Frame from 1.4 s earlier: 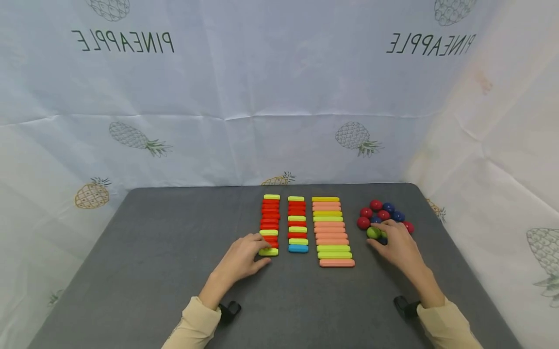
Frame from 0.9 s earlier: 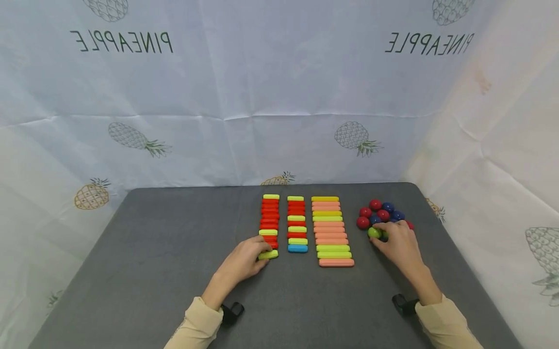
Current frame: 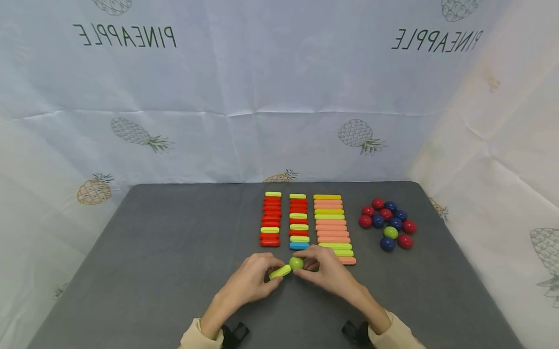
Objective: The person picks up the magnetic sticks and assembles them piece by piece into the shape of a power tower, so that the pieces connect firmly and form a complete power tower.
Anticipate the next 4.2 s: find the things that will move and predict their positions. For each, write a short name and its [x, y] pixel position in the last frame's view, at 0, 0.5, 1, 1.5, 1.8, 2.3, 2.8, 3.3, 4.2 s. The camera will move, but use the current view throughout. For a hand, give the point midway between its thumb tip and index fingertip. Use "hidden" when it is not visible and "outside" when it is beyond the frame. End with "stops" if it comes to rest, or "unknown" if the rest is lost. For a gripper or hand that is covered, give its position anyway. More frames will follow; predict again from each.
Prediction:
short yellow-green magnetic stick: [280, 272] [277, 276] [272, 294] [267, 294] [274, 289] [277, 269] [276, 271] [260, 272] [255, 269]
green magnetic ball: [296, 264] [285, 268] [272, 270] [268, 273] [257, 282] [261, 273] [260, 276] [247, 295] [247, 293]
dark blue magnetic ball: [387, 243] [387, 243] [387, 243] [388, 242] [387, 244] [328, 249] [294, 263] [269, 260] [261, 254]
short red magnetic stick: [270, 243] [270, 243] [270, 243] [270, 243] [270, 243] [270, 243] [270, 243] [270, 243] [277, 263]
left hand: [284, 278] [284, 275] [271, 277] [269, 289] [271, 294] [275, 279] [278, 279] [269, 268] [264, 260]
right hand: [293, 270] [282, 272] [285, 265] [380, 240] [388, 249] [327, 254] [288, 272] [274, 252] [274, 268]

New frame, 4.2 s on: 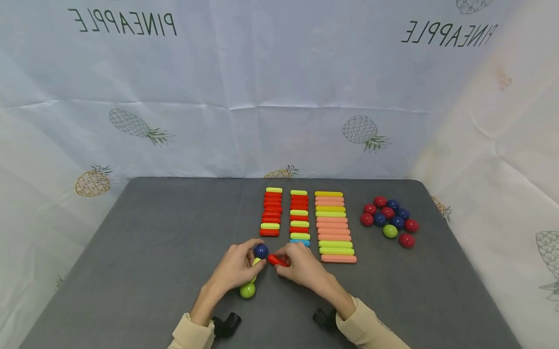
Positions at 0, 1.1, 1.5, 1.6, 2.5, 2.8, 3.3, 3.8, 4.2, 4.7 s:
short yellow-green magnetic stick: [255, 267] [266, 283] [265, 285] [266, 283] [276, 286] [274, 289] [274, 295] [267, 294] stops
green magnetic ball: [247, 290] [282, 292] [278, 299] [281, 294] [292, 291] [291, 297] [292, 302] [286, 298] [286, 295] [288, 291]
dark blue magnetic ball: [261, 251] [251, 263] [252, 265] [250, 265] [256, 276] [255, 280] [252, 287] [249, 294] stops
short red magnetic stick: [278, 261] [263, 257] [265, 260] [264, 258] [269, 265] [270, 266] [269, 269] [263, 267] stops
green magnetic ball: [390, 231] [390, 231] [390, 231] [390, 231] [290, 256] [285, 255] [281, 257] [270, 257] stops
short light blue magnetic stick: [301, 242] [301, 242] [301, 242] [301, 242] hidden hidden hidden [296, 242] [296, 246] [284, 256]
left hand: [264, 257] [259, 268] [263, 269] [263, 267] [273, 274] [271, 273] [274, 271] [269, 266] [268, 263] [267, 261]
right hand: [274, 265] [370, 226] [389, 234] [388, 234] [285, 261] [278, 261] [273, 261] [290, 246] [294, 250] [281, 262]

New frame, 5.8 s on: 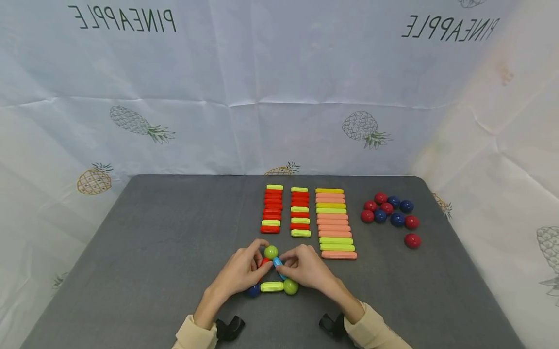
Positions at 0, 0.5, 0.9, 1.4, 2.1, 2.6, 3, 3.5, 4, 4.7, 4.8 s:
short yellow-green magnetic stick: [272, 286] [271, 286] [267, 286] [267, 286] [267, 286] [267, 286] [261, 285] [258, 278] [249, 270] [247, 263] [247, 263]
green magnetic ball: [291, 286] [290, 285] [286, 286] [286, 286] [286, 286] [286, 286] [280, 283] [276, 279] [267, 269] [264, 260] [264, 260]
dark blue magnetic ball: [253, 290] [252, 289] [248, 289] [248, 289] [248, 289] [248, 289] [242, 287] [239, 279] [230, 274] [229, 270] [230, 269]
short red magnetic stick: [266, 263] [263, 268] [262, 270] [262, 270] [259, 272] [255, 272] [252, 270] [251, 264] hidden hidden hidden
green magnetic ball: [271, 252] [270, 253] [270, 253] [269, 253] [267, 254] [262, 255] [260, 253] [261, 247] [249, 240] [244, 235] [244, 235]
short light blue magnetic stick: [280, 268] [279, 268] [277, 269] [277, 269] [277, 269] [277, 269] [270, 267] [268, 262] [257, 253] [252, 246] [252, 245]
short red magnetic stick: [270, 230] [270, 230] [270, 230] [268, 231] [264, 241] [262, 243] [259, 244] [259, 238] [247, 231] [241, 225] [241, 226]
short yellow-green magnetic stick: [271, 223] [271, 223] [271, 223] [271, 223] [271, 223] [271, 223] [271, 223] [270, 224] [268, 223] [261, 247] [262, 248]
left hand: [271, 260] [270, 261] [270, 261] [269, 261] [265, 260] [262, 258] [260, 259] [258, 253] [246, 244] [241, 239] [241, 239]
right hand: [276, 271] [275, 269] [273, 241] [265, 236] [261, 244] [259, 249] [266, 225] [266, 229] [262, 225] [258, 252] [259, 253]

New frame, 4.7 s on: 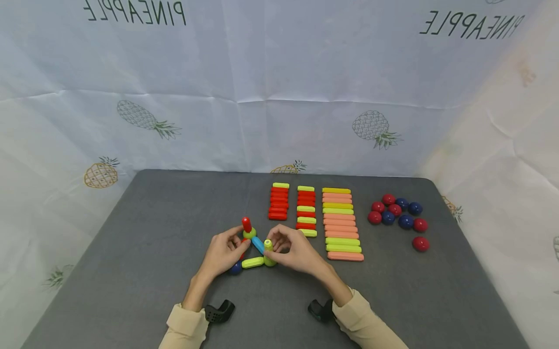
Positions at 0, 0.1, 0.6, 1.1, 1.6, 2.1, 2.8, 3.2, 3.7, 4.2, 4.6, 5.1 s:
short yellow-green magnetic stick: [252, 263] [253, 262] [254, 261] [256, 248] [258, 248] [258, 248] hidden hidden hidden [259, 249] stops
green magnetic ball: [270, 260] [270, 259] [270, 256] [265, 233] stops
dark blue magnetic ball: [235, 269] [236, 268] [236, 268] [246, 263] [250, 265] [250, 265] [250, 265] [251, 265] [252, 266] stops
green magnetic ball: [250, 234] [250, 233] [247, 233] [231, 234] [231, 237] stops
short light blue magnetic stick: [259, 245] [259, 245] [257, 244] [249, 234] stops
short red magnetic stick: [247, 224] [247, 225] [243, 224] [226, 227] [226, 231] [227, 230] stops
short yellow-green magnetic stick: [268, 247] [268, 248] [268, 248] [262, 225] [263, 225] stops
short red magnetic stick: [278, 216] [278, 216] [278, 216] [277, 217] [277, 220] [278, 210] [254, 239] [248, 256] [248, 256] [250, 259] stops
left hand: [246, 237] [246, 237] [243, 236] [236, 239] [236, 242] [237, 242] [237, 243] [237, 243] [238, 243] [233, 240] [236, 241] [238, 241]
right hand: [265, 252] [265, 253] [269, 246] [273, 218] [273, 222] [274, 214] [247, 243] [242, 263] [244, 264] [261, 231] [261, 231] [319, 204]

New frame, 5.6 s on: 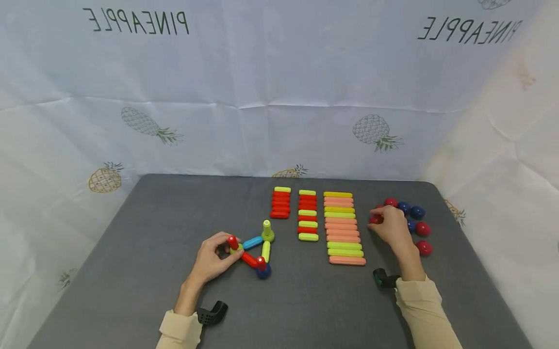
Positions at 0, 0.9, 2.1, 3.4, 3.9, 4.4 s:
red magnetic ball: [376, 220] [265, 258] stops
red magnetic ball: [425, 248] [425, 248] [436, 246] [265, 218] stops
right hand: [371, 221] [259, 263] [436, 246] [261, 221] [365, 201] [389, 227]

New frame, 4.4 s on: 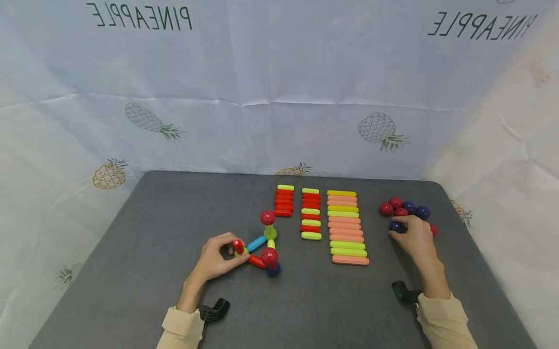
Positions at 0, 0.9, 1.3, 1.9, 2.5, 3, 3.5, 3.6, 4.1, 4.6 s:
short yellow-green magnetic stick: [271, 244] [271, 244] [271, 244] [271, 244] [271, 244] [268, 250] [251, 251] [248, 249] stops
green magnetic ball: [271, 234] [271, 234] [271, 234] [271, 234] [271, 234] [273, 234] [267, 244] hidden hidden hidden
dark blue magnetic ball: [273, 270] [273, 270] [273, 270] [273, 270] [273, 270] [264, 268] [235, 259] [232, 254] stops
short red magnetic stick: [257, 262] [257, 262] [257, 262] [257, 262] [257, 262] [247, 252] [238, 242] [238, 237] [234, 245] hidden
green magnetic ball: [241, 252] hidden hidden [242, 254] [240, 243] [240, 243] [242, 225] [244, 222] hidden hidden
short light blue magnetic stick: [257, 243] [257, 243] [257, 243] [257, 243] [257, 243] [257, 239] [254, 234] stops
short red magnetic stick: [238, 246] hidden hidden [239, 250] [237, 237] [237, 238] [240, 217] [241, 215] stops
short red magnetic stick: hidden hidden hidden hidden [260, 264] [246, 258] [230, 252] [227, 247] stops
red magnetic ball: [269, 256] [269, 256] [269, 256] [269, 256] [269, 256] [257, 256] [226, 242] [223, 236] stops
dark blue magnetic ball: [397, 227] [230, 240] [232, 241] [232, 234] [232, 234] [232, 228] [236, 207] [239, 204] stops
long peach magnetic stick: [350, 260] [350, 260] [350, 260] [350, 260] [343, 259] [344, 264] [284, 246] [267, 240] [241, 235] [243, 237]
left hand: [245, 256] [241, 258] [242, 259] [247, 259] [228, 256] [258, 279] [228, 268] [229, 261] [234, 255] [233, 255]
right hand: [394, 227] [223, 245] [226, 246] [328, 252] [341, 270] [338, 270] [275, 253] [261, 247] [235, 242] [236, 243]

